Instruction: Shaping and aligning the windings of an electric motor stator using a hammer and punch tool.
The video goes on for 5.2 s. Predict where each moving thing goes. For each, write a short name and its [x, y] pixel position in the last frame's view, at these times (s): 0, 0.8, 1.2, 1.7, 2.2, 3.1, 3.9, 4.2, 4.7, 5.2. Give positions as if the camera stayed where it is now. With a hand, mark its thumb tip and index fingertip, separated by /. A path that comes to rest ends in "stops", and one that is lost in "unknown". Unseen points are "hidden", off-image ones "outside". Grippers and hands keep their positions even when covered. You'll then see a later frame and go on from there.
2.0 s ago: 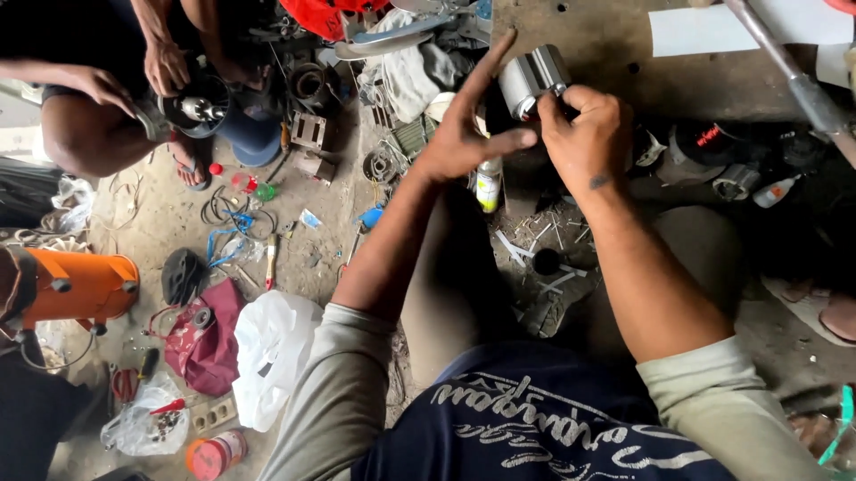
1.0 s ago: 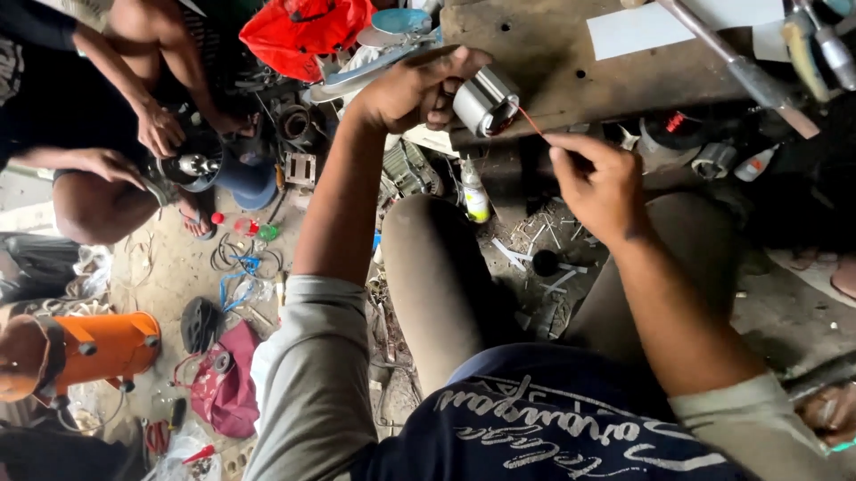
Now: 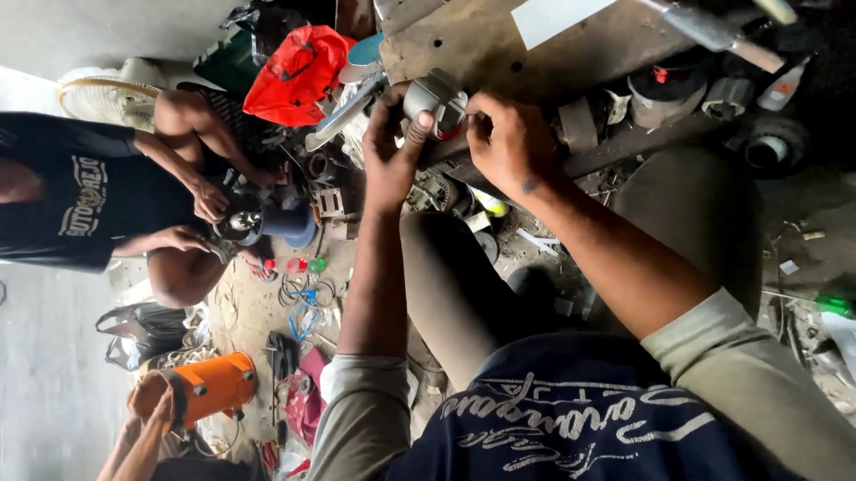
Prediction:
silver cylindrical motor stator: [435, 104] [428, 116] [431, 119] [436, 113] [428, 118] [426, 124] [435, 119] [436, 112] stops
thin copper winding wire: [455, 128] [455, 140] [465, 140] [439, 159] hidden hidden [476, 137] [469, 129] [478, 125] [487, 119]
left hand: [432, 118]/[414, 91] [447, 146]/[389, 106] [450, 152]/[393, 111] [462, 163]/[407, 104] [460, 148]/[405, 107] [447, 154]/[406, 110] [453, 152]/[411, 109] [453, 149]/[411, 100] [412, 79]/[448, 87] [404, 90]/[425, 82]
right hand: [476, 120]/[470, 116] [475, 149]/[467, 147] [493, 172]/[478, 152] [470, 196]/[446, 172] [451, 139]/[447, 131] [446, 135]/[448, 134] [499, 155]/[498, 139] [487, 133]/[480, 119] [464, 125]/[462, 119] [528, 151]/[518, 134]

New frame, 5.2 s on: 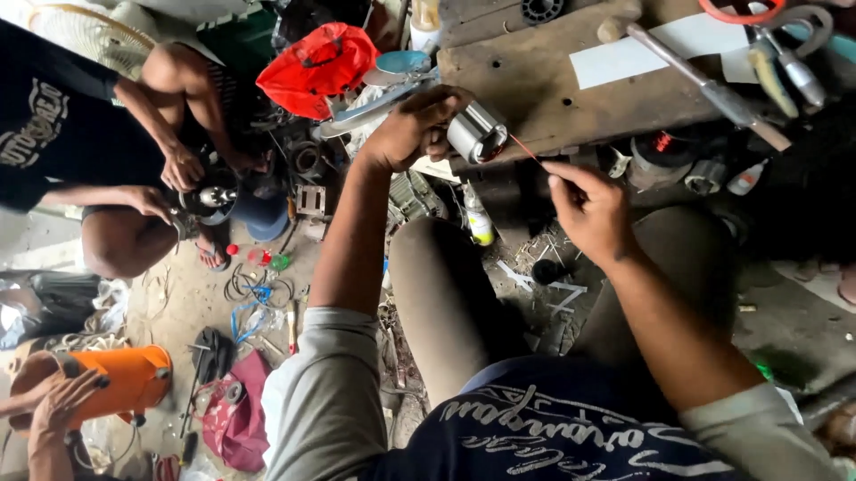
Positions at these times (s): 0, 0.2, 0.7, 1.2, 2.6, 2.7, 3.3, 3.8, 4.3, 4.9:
silver cylindrical motor stator: [476, 131] [478, 129] [472, 127] [466, 110] [466, 138] [465, 139] [471, 135] stops
thin copper winding wire: [523, 147] [505, 145] [491, 149] [471, 143] [501, 172] [496, 186] [487, 166] [494, 156] [507, 157] [521, 159]
left hand: [451, 104]/[470, 102] [445, 124]/[449, 100] [475, 160]/[443, 121] [463, 132]/[443, 95] [480, 171]/[432, 126] [482, 177]/[437, 130] [494, 165]/[447, 125] [492, 167]/[448, 128] [402, 124]/[407, 86] [462, 119]/[464, 102]
right hand: [555, 183]/[549, 166] [524, 146]/[513, 131] [510, 144]/[503, 138] [494, 163]/[487, 154] [541, 249]/[528, 223] [533, 263]/[510, 238] [495, 185]/[494, 181] [511, 145]/[526, 166] [492, 156]/[496, 158] [559, 185]/[554, 171]

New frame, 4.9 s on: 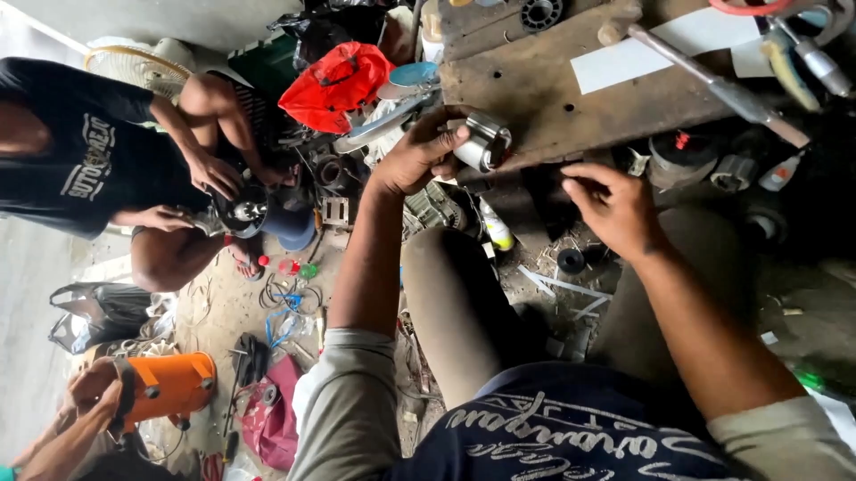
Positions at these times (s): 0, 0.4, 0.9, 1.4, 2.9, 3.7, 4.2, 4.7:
silver cylindrical motor stator: [483, 142] [482, 136] [472, 141] [473, 131] [466, 126] [473, 139] [475, 126] [459, 135]
thin copper winding wire: [532, 162] [505, 148] [491, 158] [484, 155] [509, 149] [496, 168] stops
left hand: [470, 127]/[471, 109] [451, 143]/[448, 111] [487, 180]/[439, 140] [470, 142]/[453, 122] [492, 153]/[434, 102] [487, 178]/[452, 107] [491, 163]/[444, 96] [481, 169]/[436, 112]
right hand: [573, 186]/[567, 173] [520, 142]/[515, 133] [505, 149]/[505, 144] [504, 163]/[495, 156] [540, 181]/[523, 168] [645, 252]/[654, 223] [616, 238]/[628, 212] [582, 239]/[590, 214]

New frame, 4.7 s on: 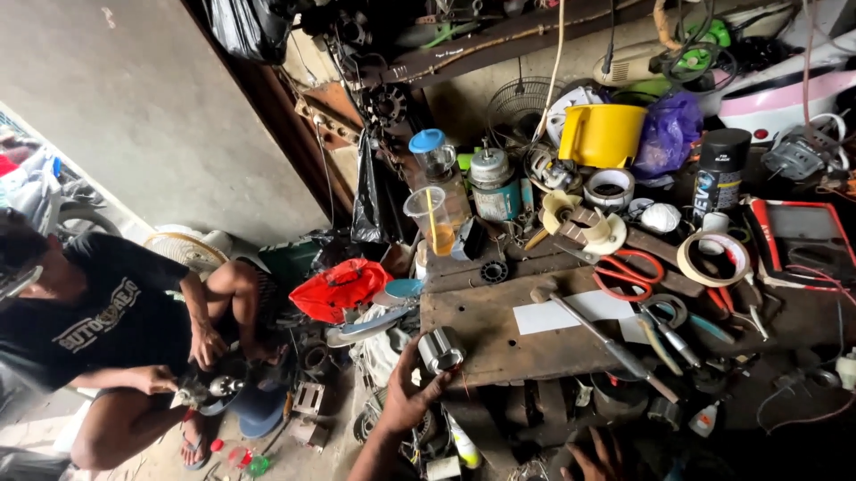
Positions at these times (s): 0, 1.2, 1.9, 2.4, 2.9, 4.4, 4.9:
silver cylindrical motor stator: [440, 350] [448, 356] [453, 367] [450, 368] [448, 365] [446, 361] [445, 356]
thin copper winding wire: [463, 377] [447, 404] [448, 402] [455, 383] hidden [474, 398] [457, 375]
left hand: [452, 379]/[427, 331] [452, 385]/[429, 341] [452, 413]/[432, 347] [458, 398]/[431, 349] [456, 397]/[433, 349] [434, 354]/[444, 333] [428, 341]/[426, 326]
right hand: [558, 472]/[564, 445] [468, 411]/[460, 391] [439, 428]/[434, 409] [464, 387]/[462, 382] [455, 380]/[456, 380] [518, 429]/[511, 414] [466, 369]/[462, 364]

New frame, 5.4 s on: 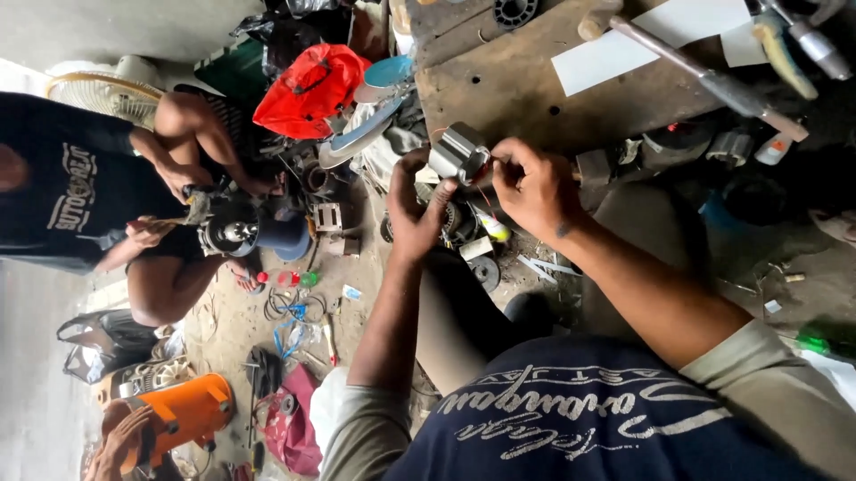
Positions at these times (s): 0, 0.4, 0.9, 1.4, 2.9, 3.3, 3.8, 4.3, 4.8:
silver cylindrical motor stator: [459, 154] [457, 143] [437, 136] [439, 146] [451, 155] [455, 146] [452, 148] [453, 152] [455, 160]
thin copper winding wire: [484, 180] [476, 165] [453, 167] hidden hidden hidden hidden [486, 169] [476, 172]
left hand: [458, 183]/[427, 152] [455, 151]/[444, 130] [426, 152]/[404, 127] [461, 175]/[400, 125] [472, 184]/[428, 145] [418, 147]/[416, 107] [440, 147]/[449, 108] [444, 149]/[465, 118] [430, 135]/[445, 115]
right hand: [497, 162]/[495, 158] [510, 168]/[496, 163] [505, 193]/[495, 191] [506, 198]/[496, 195] [468, 167]/[463, 168] [473, 163]/[477, 160] [475, 171]/[475, 171] [525, 190]/[517, 180] [492, 173]/[481, 169]

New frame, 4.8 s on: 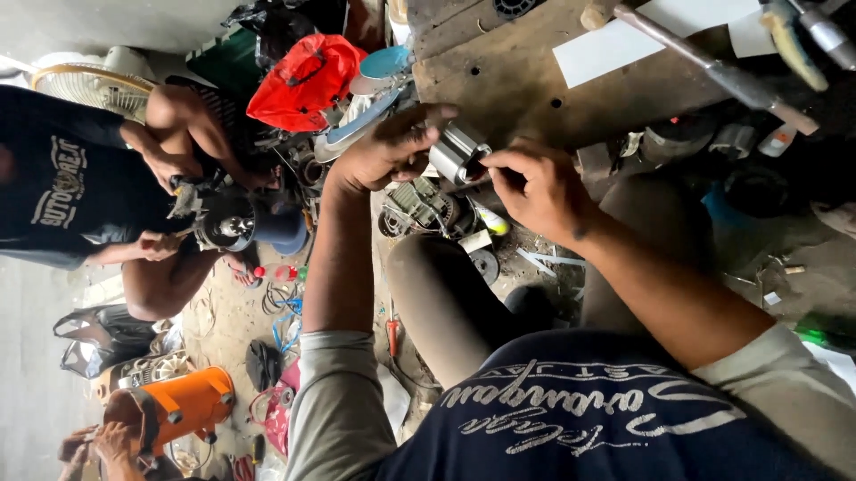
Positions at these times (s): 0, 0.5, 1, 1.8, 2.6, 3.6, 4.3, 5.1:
silver cylindrical motor stator: [459, 151] [454, 148] [459, 138] [442, 128] [445, 146] [461, 136] [449, 133] [459, 147]
thin copper winding wire: [479, 164] [489, 152] [481, 158] [463, 154] [478, 155] [488, 158] [479, 158] [470, 183]
left hand: [432, 126]/[449, 104] [427, 144]/[428, 120] [467, 176]/[436, 145] [434, 153]/[409, 130] [469, 175]/[409, 136] [486, 169]/[440, 114] [457, 168]/[420, 111] [473, 188]/[439, 131]
right hand: [496, 166]/[484, 161] [511, 160]/[502, 153] [492, 147]/[491, 146] [499, 168]/[493, 170] [502, 170]/[485, 161] outside [510, 203]/[514, 165] [498, 219]/[474, 198]

